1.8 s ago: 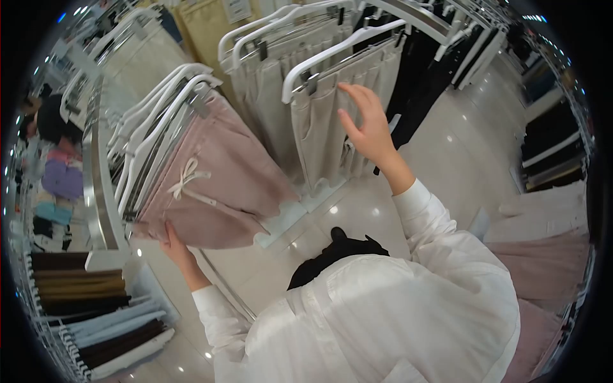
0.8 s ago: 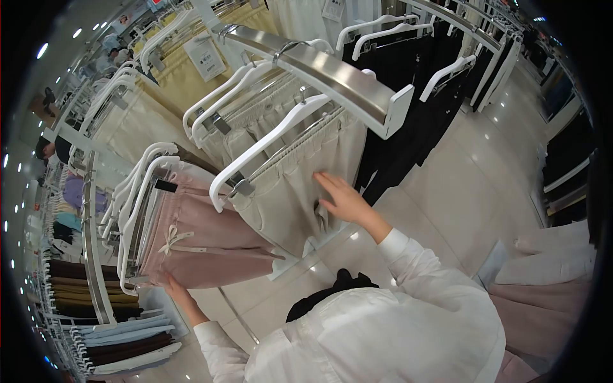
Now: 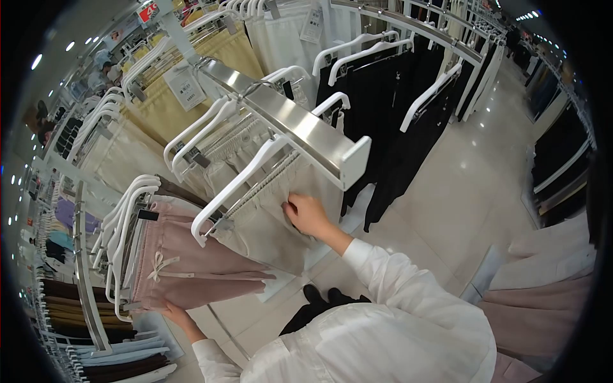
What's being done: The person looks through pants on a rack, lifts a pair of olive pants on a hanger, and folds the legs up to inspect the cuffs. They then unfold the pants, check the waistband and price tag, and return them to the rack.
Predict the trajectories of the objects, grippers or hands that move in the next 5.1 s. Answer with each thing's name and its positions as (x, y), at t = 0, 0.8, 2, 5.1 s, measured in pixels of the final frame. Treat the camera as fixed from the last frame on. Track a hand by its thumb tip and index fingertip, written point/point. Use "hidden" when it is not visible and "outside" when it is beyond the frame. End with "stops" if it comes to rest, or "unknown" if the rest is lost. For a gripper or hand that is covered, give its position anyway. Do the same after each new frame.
left hand: (163, 297)/(151, 298) (242, 238)/(239, 231) (365, 174)/(353, 177) (392, 53)/(384, 55)
right hand: (286, 205)/(290, 205) (315, 202)/(314, 198) (482, 132)/(478, 126) (392, 16)/(392, 11)

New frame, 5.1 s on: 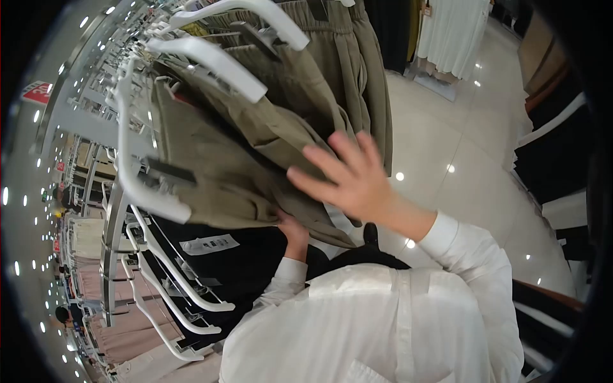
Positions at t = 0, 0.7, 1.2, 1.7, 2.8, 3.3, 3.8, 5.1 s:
olive shorts on white hanger: hidden (307, 69) (307, 69) (307, 69) (310, 46) (313, 115) (302, 100) (284, 2)
left hand: (279, 204)/(282, 190) (325, 189)/(317, 187) (375, 167)/(366, 173) (348, 166)/(343, 175) (367, 68)/(370, 91) (382, 129)/(385, 144) (373, 113)/(380, 132) outside
right hand: (320, 183)/(298, 174) (397, 75)/(375, 54) (369, 70)/(348, 65) (309, 54)/(287, 50) (237, 27)/(234, 31) (278, 80)/(275, 87) (261, 32)/(245, 47) outside

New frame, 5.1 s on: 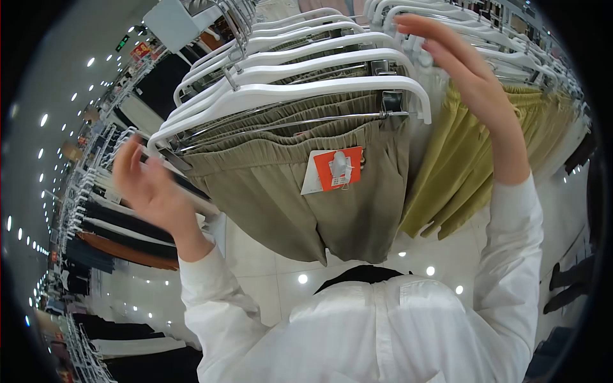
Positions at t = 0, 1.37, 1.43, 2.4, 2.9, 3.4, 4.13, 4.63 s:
olive pants on white hanger: hidden (451, 99) (457, 107) (409, 278) (335, 183) (293, 183) (306, 173) (305, 179)
olive shorts on white hanger: (306, 187) (306, 197) (305, 195) (312, 140) (278, 208) stops
left hand: (151, 153)/(129, 138) (274, 92)/(237, 63) (273, 91)/(238, 62) (275, 54)/(250, 36) (185, 101)/(213, 79) (168, 137)/(181, 115) (249, 219)/(247, 211) (251, 235)/(250, 229)
right hand: (431, 42)/(403, 15) outside outside (464, 237)/(454, 214) (318, 17)/(326, 14) (288, 67)/(291, 50) (388, 151)/(384, 147) (391, 174)/(390, 164)

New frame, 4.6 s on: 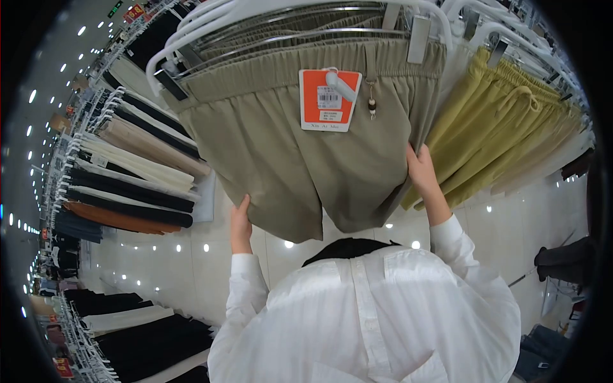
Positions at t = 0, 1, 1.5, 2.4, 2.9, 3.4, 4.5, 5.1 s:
olive pants on white hanger: (311, 134) (288, 153) (351, 226) (434, 330) (392, 315) (391, 318) (381, 330) (367, 318)
left hand: (246, 194)/(244, 187) (213, 29)/(184, 10) unknown
right hand: (407, 137)/(405, 128) outside unknown

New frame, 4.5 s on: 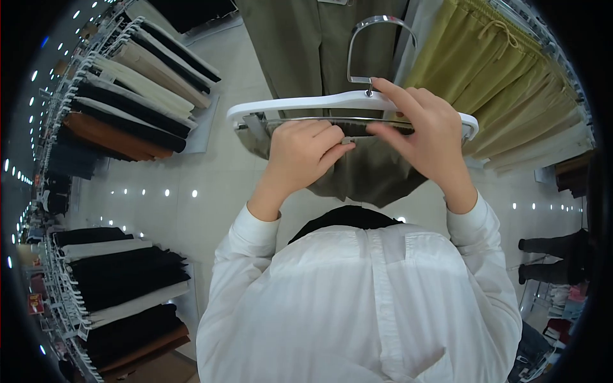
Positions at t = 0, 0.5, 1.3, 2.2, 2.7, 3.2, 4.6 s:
olive pants on white hanger: (359, 163) (344, 151) (351, 111) (365, 119) (366, 115) (352, 96) (281, 81)
left hand: (345, 147)/(333, 139) (323, 99)/(320, 88) (340, 168)/(348, 163) (268, 141)/(286, 129) (243, 147)/(273, 131) (258, 144)/(296, 129) (225, 125)/(257, 106)
right hand: (376, 127)/(380, 81) (370, 98)/(362, 67) (402, 29)/(394, 17) (430, 72)/(435, 56) (426, 79)/(438, 39) (398, 6)/outside outside

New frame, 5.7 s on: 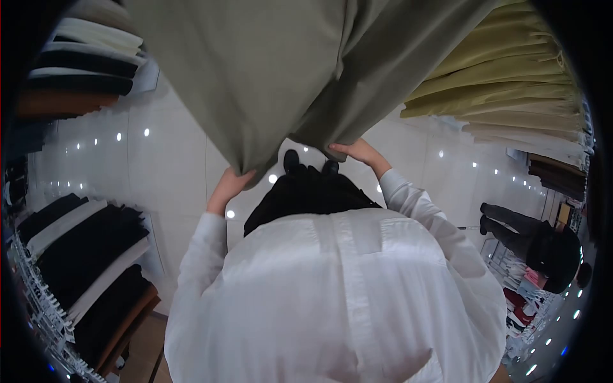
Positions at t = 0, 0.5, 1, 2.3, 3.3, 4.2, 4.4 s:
olive pants on white hanger: (302, 62) (318, 109) (351, 171) (352, 238) (336, 246) (339, 269) (346, 280)
left hand: (256, 172)/(250, 163) (256, 169)/(257, 159) (313, 206)/(310, 193) (289, 256)/(300, 231) (287, 285)/(298, 257) (277, 336)/(269, 284) (288, 343)/(309, 293)
right hand: (330, 148)/(330, 137) (353, 193)/(343, 184) (404, 221)/(386, 226) (399, 279)/(392, 251) (433, 262)/(439, 245) (345, 282)/(342, 258) (346, 289)/(337, 254)

